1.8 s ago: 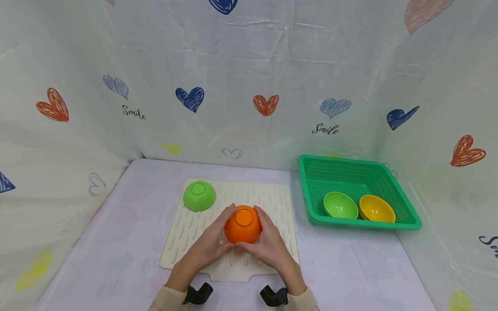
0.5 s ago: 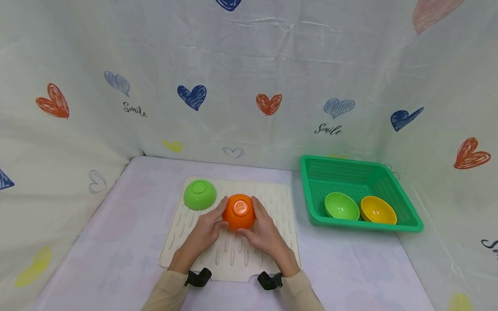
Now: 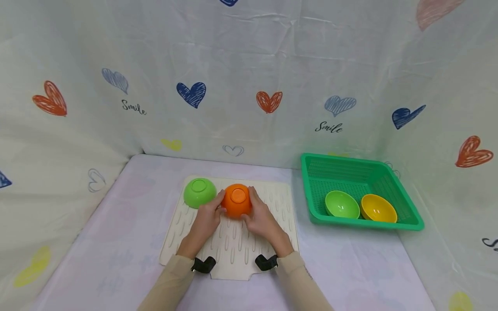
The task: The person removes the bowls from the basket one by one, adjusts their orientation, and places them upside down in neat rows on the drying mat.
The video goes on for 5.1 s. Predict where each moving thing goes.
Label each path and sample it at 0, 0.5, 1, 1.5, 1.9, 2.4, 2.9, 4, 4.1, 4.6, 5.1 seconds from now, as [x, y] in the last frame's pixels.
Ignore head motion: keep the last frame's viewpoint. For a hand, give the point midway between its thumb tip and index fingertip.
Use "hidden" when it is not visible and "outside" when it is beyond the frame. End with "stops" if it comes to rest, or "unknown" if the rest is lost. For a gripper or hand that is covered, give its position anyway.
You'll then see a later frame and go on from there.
left hand: [222, 202] [226, 197] [225, 195] [225, 195] [225, 195] [225, 197] [210, 199] [169, 216] stops
right hand: [243, 202] [240, 198] [238, 195] [237, 195] [237, 196] [237, 196] [237, 196] [268, 169] [277, 164] [314, 150] [336, 163]

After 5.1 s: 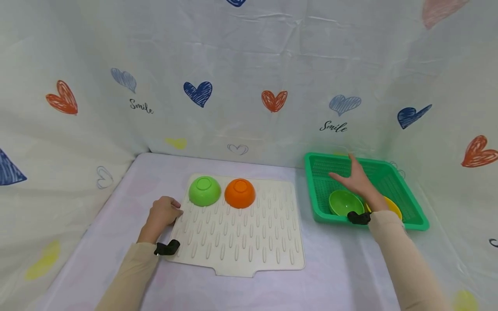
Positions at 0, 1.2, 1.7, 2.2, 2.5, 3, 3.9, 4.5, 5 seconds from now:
green plastic bowl: [345, 204] [337, 196] [335, 188] [334, 187] [333, 187] [336, 179] [319, 186] [288, 197] [275, 210]
right hand: [340, 162] [348, 188] [340, 177] [336, 187] [336, 187] [339, 179] [321, 187] [288, 198] [275, 211]

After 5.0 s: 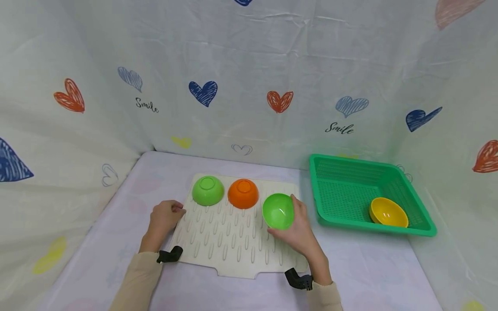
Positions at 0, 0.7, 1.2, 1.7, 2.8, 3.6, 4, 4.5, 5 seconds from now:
green plastic bowl: [279, 212] [278, 226] [273, 227] [265, 229] [259, 232] [261, 232] [261, 227] [266, 233] [266, 232]
left hand: [177, 212] [177, 215] [179, 213] [215, 206] [248, 225] [251, 226] [259, 228] [267, 240] [267, 242]
right hand: [278, 213] [278, 227] [273, 228] [265, 230] [257, 234] [267, 225] [272, 222] [269, 226] [266, 231]

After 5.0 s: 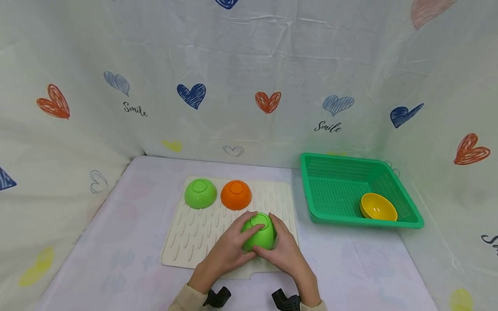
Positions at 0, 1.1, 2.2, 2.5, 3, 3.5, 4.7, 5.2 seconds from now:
green plastic bowl: [258, 232] [265, 221] [272, 199] stops
left hand: [260, 241] [255, 224] [261, 200] [261, 200] [261, 199] [262, 202] [180, 213] [171, 220]
right hand: [259, 231] [274, 225] [278, 202] [278, 201] [278, 201] [279, 201] [278, 202] [276, 198]

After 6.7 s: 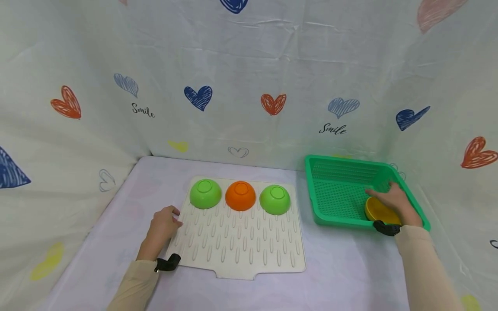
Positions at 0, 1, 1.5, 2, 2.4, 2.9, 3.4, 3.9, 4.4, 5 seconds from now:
yellow plastic bowl: [382, 211] [378, 208] [370, 196] [362, 187] [357, 187] [341, 192] [330, 198] [321, 202] [289, 216] [264, 223]
left hand: [175, 221] [175, 221] [175, 222] [175, 222] [175, 222] [175, 222] [174, 223] [174, 223] [175, 222] [213, 206]
right hand: [383, 186] [374, 205] [367, 192] [360, 184] [355, 183] [339, 188] [329, 195] [318, 200] [284, 215] [257, 224]

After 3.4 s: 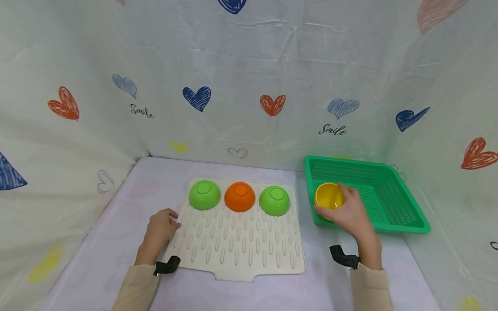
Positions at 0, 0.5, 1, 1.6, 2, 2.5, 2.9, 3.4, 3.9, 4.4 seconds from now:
yellow plastic bowl: [330, 200] [321, 204] [288, 218] [263, 225] [257, 226] [254, 227] [251, 228] [252, 227] [241, 221] [246, 225]
left hand: [173, 224] [173, 224] [174, 224] [212, 207] [229, 215] [245, 229] [243, 231] [239, 229] [234, 230] [238, 236]
right hand: [328, 196] [318, 201] [283, 217] [256, 225] [250, 226] [246, 228] [244, 230] [249, 221] [254, 218] [249, 225]

